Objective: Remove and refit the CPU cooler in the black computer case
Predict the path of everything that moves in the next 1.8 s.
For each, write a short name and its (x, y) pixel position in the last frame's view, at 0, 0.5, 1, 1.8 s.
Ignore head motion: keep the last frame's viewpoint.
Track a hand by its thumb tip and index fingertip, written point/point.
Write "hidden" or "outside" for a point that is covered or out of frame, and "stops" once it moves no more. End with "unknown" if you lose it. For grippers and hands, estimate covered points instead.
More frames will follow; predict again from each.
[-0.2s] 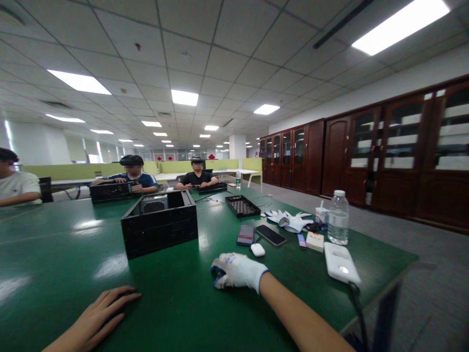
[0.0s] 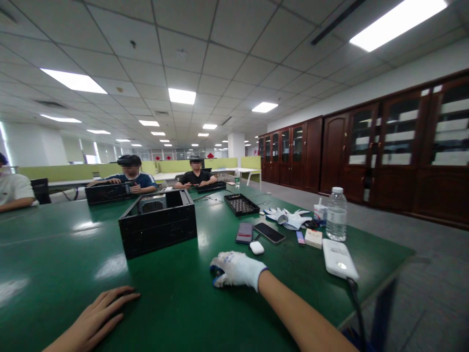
left hand: (120, 311)/(137, 295) (120, 311)/(136, 295) (118, 310)/(136, 295) (153, 237)/(159, 223)

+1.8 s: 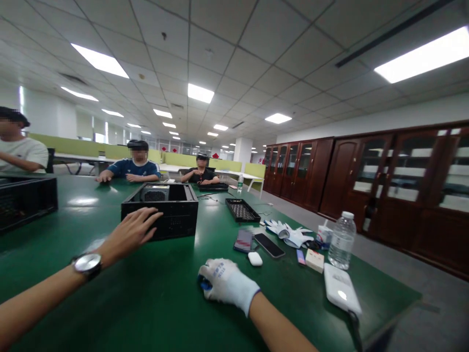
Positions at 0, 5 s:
right hand: (202, 293)/(200, 277) (188, 279)/(187, 273)

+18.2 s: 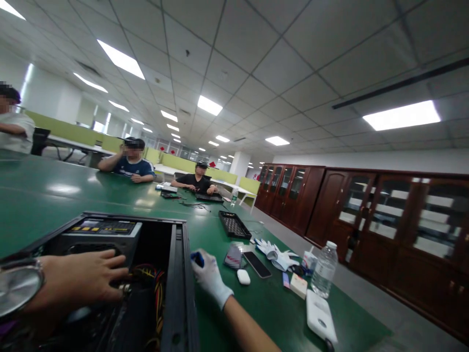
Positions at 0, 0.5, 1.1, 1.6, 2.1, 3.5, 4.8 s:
black open computer case: (110, 284) (110, 273) (110, 260) (146, 218) (148, 215) (146, 218) (88, 314)

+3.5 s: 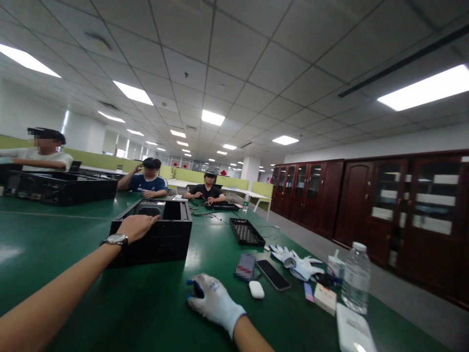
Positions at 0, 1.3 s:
black open computer case: (152, 231) (82, 334)
left hand: (157, 226)/(153, 222) outside/(107, 337)
right hand: (188, 303)/(188, 283) (200, 294)/(198, 270)

